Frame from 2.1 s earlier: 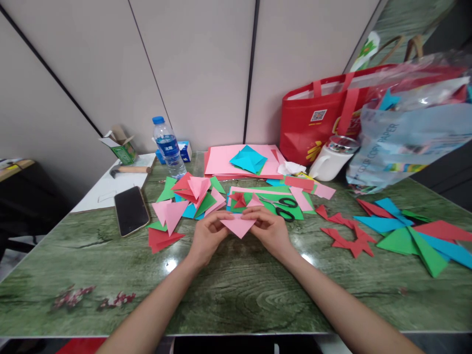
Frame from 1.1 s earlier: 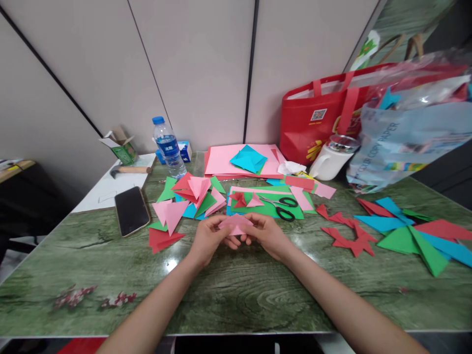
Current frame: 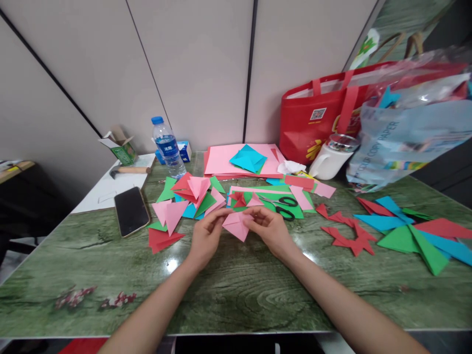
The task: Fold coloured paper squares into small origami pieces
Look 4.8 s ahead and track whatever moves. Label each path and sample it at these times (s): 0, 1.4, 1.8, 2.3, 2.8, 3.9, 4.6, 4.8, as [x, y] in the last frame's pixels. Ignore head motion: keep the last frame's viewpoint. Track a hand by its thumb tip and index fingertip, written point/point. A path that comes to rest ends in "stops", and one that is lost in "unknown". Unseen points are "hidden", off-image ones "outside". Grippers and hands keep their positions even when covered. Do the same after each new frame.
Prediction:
pink origami paper: [236, 225] [242, 230] [243, 230] [248, 234] [235, 224] stops
left hand: [227, 219]/[233, 213] [244, 237]/[243, 235] [245, 238]/[240, 241] [254, 244]/[245, 246] [243, 230]/[238, 235] stops
right hand: [244, 222]/[245, 215] [243, 223]/[244, 218] [241, 220]/[241, 222] [247, 217]/[249, 229] [242, 225]/[241, 220] [240, 223]/[238, 224] [243, 224]/[239, 218] [243, 223]/[240, 218]

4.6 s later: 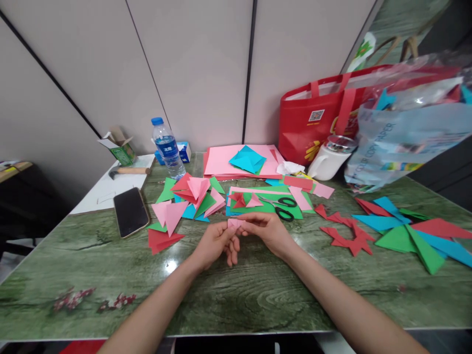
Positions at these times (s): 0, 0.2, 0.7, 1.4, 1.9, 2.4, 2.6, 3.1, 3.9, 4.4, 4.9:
pink origami paper: [235, 225] [234, 224] [235, 226] [240, 228] [240, 235] [240, 222] [250, 206] [255, 202] stops
green origami paper: [205, 204] [205, 204] [205, 204] [205, 204] [205, 204] [205, 204] [205, 204] [205, 204] [205, 204] [205, 204] [194, 201]
left hand: [241, 227]/[241, 236] [242, 227]/[241, 236] [241, 229]/[245, 236] [245, 233]/[246, 243] [248, 240]/[245, 254] [239, 228]/[240, 237] [231, 225]/[234, 229] [214, 216]/[218, 214] [189, 209]/[193, 208] [192, 208]/[193, 209] [188, 207]/[192, 205]
right hand: [243, 225]/[239, 219] [243, 224]/[239, 219] [243, 222]/[241, 220] [240, 225]/[244, 233] [236, 230]/[244, 240] [245, 218]/[249, 219] [255, 208]/[260, 209] [251, 214]/[253, 200] [246, 216]/[247, 211] [243, 220]/[242, 216] [239, 224]/[238, 221]

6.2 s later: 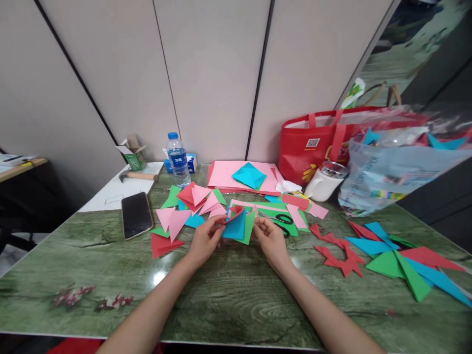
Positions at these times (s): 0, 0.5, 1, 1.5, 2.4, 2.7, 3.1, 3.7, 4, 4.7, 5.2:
green origami paper: [249, 228] [246, 236] [235, 257] [243, 235] [227, 232] [235, 225] [235, 226] [235, 230] stops
blue folded paper triangle: [235, 228] [229, 238] [217, 259] stops
red folded paper triangle: [232, 215] [230, 217] [180, 199] [186, 207] stops
left hand: [225, 228]/[227, 218] [219, 226]/[227, 217] [184, 206]/[172, 200] [243, 260]/[238, 221] [228, 232]/[227, 216] [223, 225]/[231, 214] [236, 239]/[237, 240] [235, 234]/[231, 216] [234, 232]/[235, 229] stops
right hand: [251, 225]/[252, 224] [242, 234]/[242, 228] [236, 245]/[237, 242] [248, 234]/[249, 215] [241, 241]/[234, 232] [242, 235]/[238, 232] [239, 240]/[238, 240] [240, 237]/[240, 226] [239, 236]/[240, 227] [240, 236]/[240, 231] [239, 236]/[241, 232]

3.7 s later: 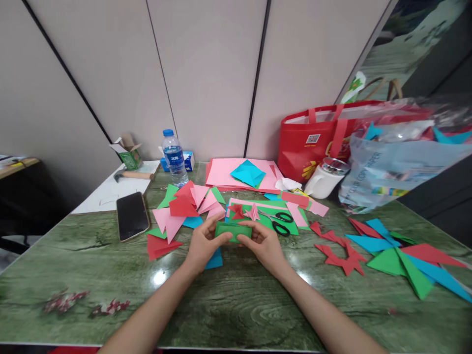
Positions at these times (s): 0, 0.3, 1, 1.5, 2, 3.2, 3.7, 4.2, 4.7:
left hand: [233, 235]/[229, 215] [232, 233]/[234, 229] [233, 235]/[233, 230] [234, 236]/[233, 231] [233, 235]/[233, 230] [235, 241]/[238, 229] [235, 240]/[238, 227] [233, 241]/[237, 229] [236, 241]/[238, 239]
right hand: [239, 238]/[239, 226] [238, 237]/[238, 227] [239, 237]/[239, 231] [238, 237]/[240, 232] [239, 236]/[243, 230] [235, 246]/[242, 229] [239, 245]/[238, 234] [236, 249]/[237, 233] [244, 242]/[242, 240]

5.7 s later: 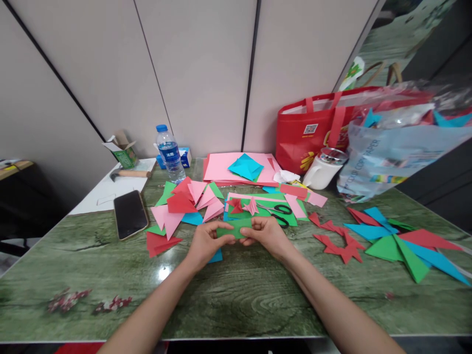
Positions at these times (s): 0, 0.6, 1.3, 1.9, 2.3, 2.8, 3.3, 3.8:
left hand: [237, 238]/[234, 230] [236, 238]/[234, 235] [236, 238]/[238, 231] [234, 239]/[237, 232] [231, 235]/[233, 228] [233, 238]/[232, 223] [234, 229]/[232, 218] [230, 229]/[232, 218]
right hand: [240, 231]/[242, 232] [240, 230]/[249, 233] [241, 228]/[249, 227] [244, 236]/[240, 214] [255, 224]/[250, 206] [242, 226]/[243, 218] [233, 238]/[237, 231] [238, 229]/[238, 216]

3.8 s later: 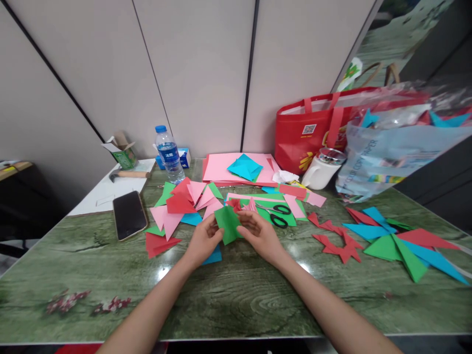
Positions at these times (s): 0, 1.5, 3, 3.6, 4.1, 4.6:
right hand: [238, 229]/[238, 217] [237, 229]/[240, 220] [236, 229]/[238, 223] [237, 229]/[238, 223] [231, 239]/[235, 222] [237, 237]/[237, 217]

